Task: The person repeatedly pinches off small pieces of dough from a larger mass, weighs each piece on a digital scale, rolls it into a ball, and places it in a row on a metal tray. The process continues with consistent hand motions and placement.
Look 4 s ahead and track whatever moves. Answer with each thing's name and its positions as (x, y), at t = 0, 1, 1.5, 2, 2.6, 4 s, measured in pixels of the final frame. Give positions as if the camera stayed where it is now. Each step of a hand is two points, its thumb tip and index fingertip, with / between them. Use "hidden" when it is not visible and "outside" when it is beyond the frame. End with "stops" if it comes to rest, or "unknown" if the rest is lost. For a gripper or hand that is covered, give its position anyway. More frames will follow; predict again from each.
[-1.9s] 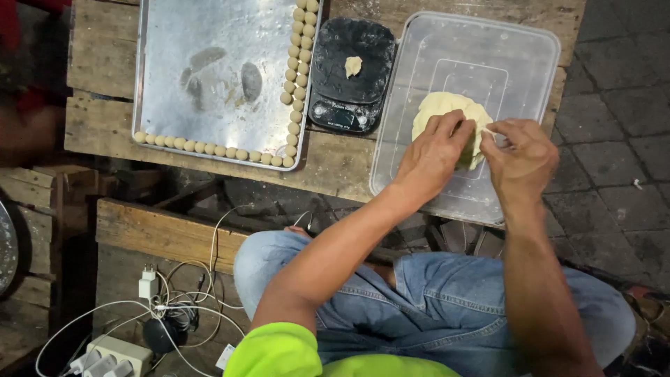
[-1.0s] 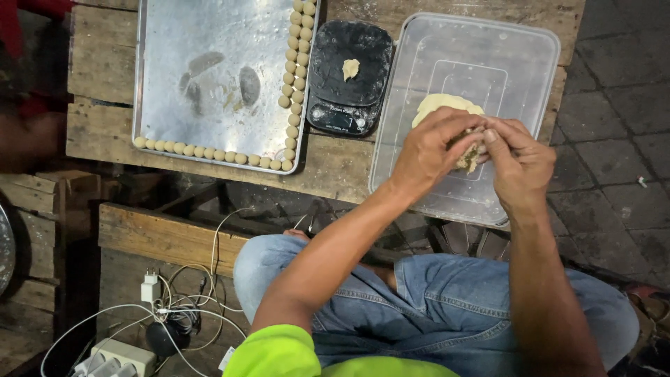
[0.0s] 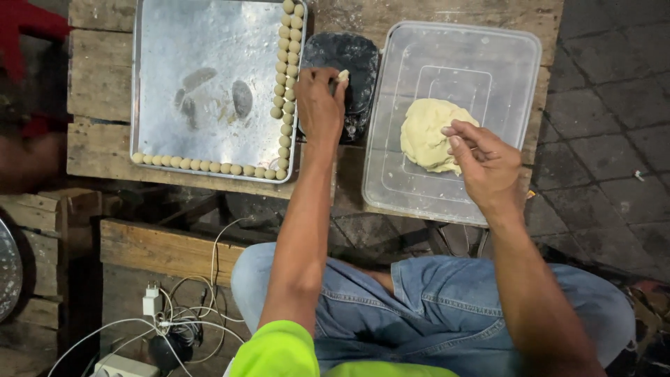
small dough piece: (343, 76) (441, 138) (439, 151) (435, 141) (444, 143) hidden
left hand: (343, 83)/(336, 74) (447, 144)/(438, 127) (435, 139)/(434, 138) (451, 142)/(446, 134) (436, 141)/(442, 134) (441, 133)/(459, 123)
right hand: (453, 139)/(454, 123) (446, 141)/(451, 133) (440, 155)/(442, 138) (438, 150)/(443, 139) (445, 151)/(450, 140) (461, 140)/(460, 121)

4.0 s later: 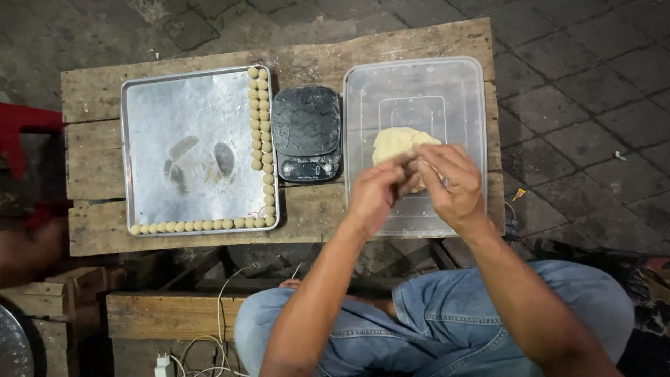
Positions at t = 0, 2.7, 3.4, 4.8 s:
left hand: (401, 160)/(416, 148) (398, 180)/(408, 157) (408, 170)/(411, 156) (240, 178)/(238, 169)
right hand: (418, 164)/(413, 148) (410, 191)/(407, 143) (404, 199)/(387, 148) (426, 162)/(411, 142)

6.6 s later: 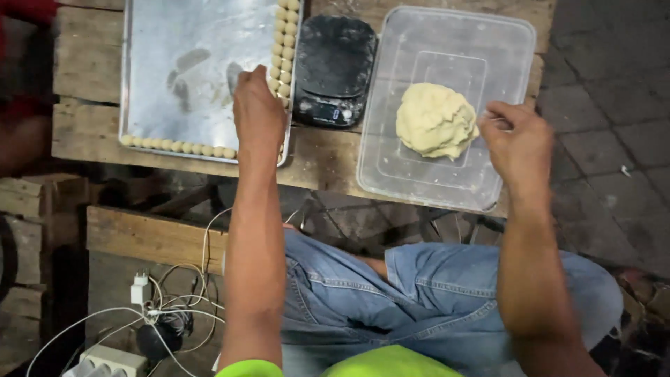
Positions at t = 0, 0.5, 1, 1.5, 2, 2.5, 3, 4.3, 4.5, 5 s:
small dough piece: hidden hidden hidden hidden (470, 121) (488, 104) hidden (340, 61) stops
left hand: (270, 102)/(263, 78) (252, 116)/(260, 102) (252, 109)/(252, 85) (429, 160)/(444, 111) (435, 154)/(449, 111) (452, 144)/(445, 101) (376, 74)/(378, 61) (430, 129)/(439, 110) (429, 128)/(439, 110) (440, 128)/(449, 106)
right hand: (487, 121)/(490, 106) (476, 123)/(484, 110) (472, 122)/(480, 107) (453, 128)/(463, 107) (466, 125)/(475, 109) (488, 105)/(495, 95) (482, 99)/(473, 89) (455, 114)/(457, 109) (455, 115)/(457, 110) (457, 114)/(461, 114)

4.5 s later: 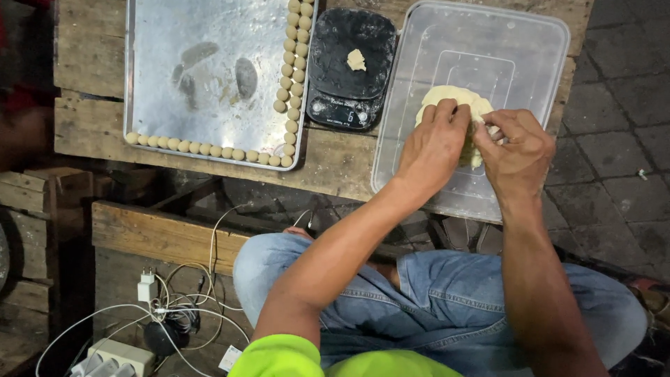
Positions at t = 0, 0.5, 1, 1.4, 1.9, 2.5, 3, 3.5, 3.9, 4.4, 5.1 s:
small dough piece: (356, 60) (356, 60) (356, 60) (356, 60) (359, 60) (456, 126) (468, 123) (461, 118) (456, 116) (465, 132) hidden
left hand: (451, 134)/(463, 116) (462, 134)/(473, 111) (483, 128)/(493, 109) (418, 79)/(421, 71) (359, 66)/(355, 54) (452, 130)/(449, 117) (469, 120)/(468, 124) (459, 121)/(455, 108) (457, 117)/(449, 107) (455, 127)/(457, 127) (497, 142)/(523, 146)
right hand: (480, 122)/(483, 117) (482, 121)/(487, 122) (487, 118)/(488, 113) (493, 111)/(496, 97) (489, 112)/(494, 100) (454, 136)/(460, 117) (467, 129)/(471, 113) (468, 123)/(476, 113) (465, 131)/(497, 98) (464, 139)/(469, 123) (514, 144)/(516, 88)

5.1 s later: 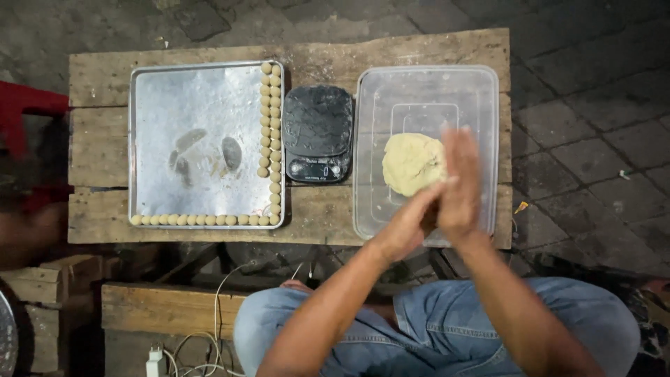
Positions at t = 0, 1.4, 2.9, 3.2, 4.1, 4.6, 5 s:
small dough piece: hidden hidden (241, 166) (250, 180) (262, 182) stops
left hand: (444, 178)/(470, 178) (416, 206)/(434, 199) (246, 170)/(246, 166) (251, 185)/(244, 173) (260, 188)/(258, 169) (256, 187)/(252, 163) (277, 183)/(261, 151)
right hand: (453, 180)/(444, 135) (397, 219)/(415, 156) (463, 192)/(480, 167) (446, 192)/(455, 166) (452, 186)/(460, 162) (457, 181)/(462, 160) (442, 190)/(457, 163)

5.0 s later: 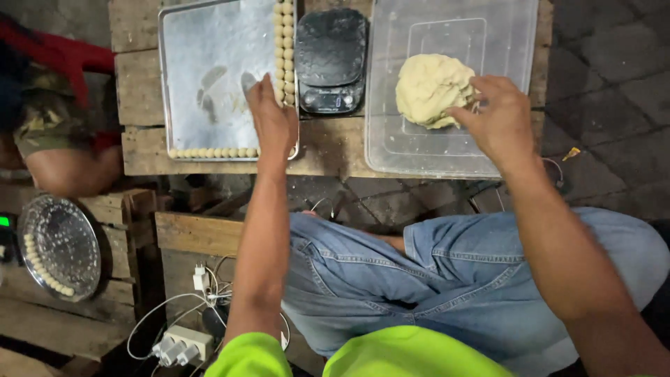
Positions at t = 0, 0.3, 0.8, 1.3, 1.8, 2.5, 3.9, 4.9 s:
small dough piece: hidden hidden hidden (478, 93) (468, 94) (322, 50) (316, 53) (374, 54)
left hand: (289, 112)/(271, 78) (414, 129)/(414, 80) (434, 136)/(454, 82) (445, 131)/(455, 83) (455, 125)/(447, 80) (331, 59)/(318, 51) (437, 73)/(433, 72) (369, 65)/(363, 54)
right hand: (454, 111)/(472, 79) (454, 113)/(466, 83) (457, 104)/(460, 88) (461, 101)/(472, 87) (472, 96)/(476, 84) (484, 60)/(476, 52) (449, 83)/(450, 69) (440, 87)/(444, 67)

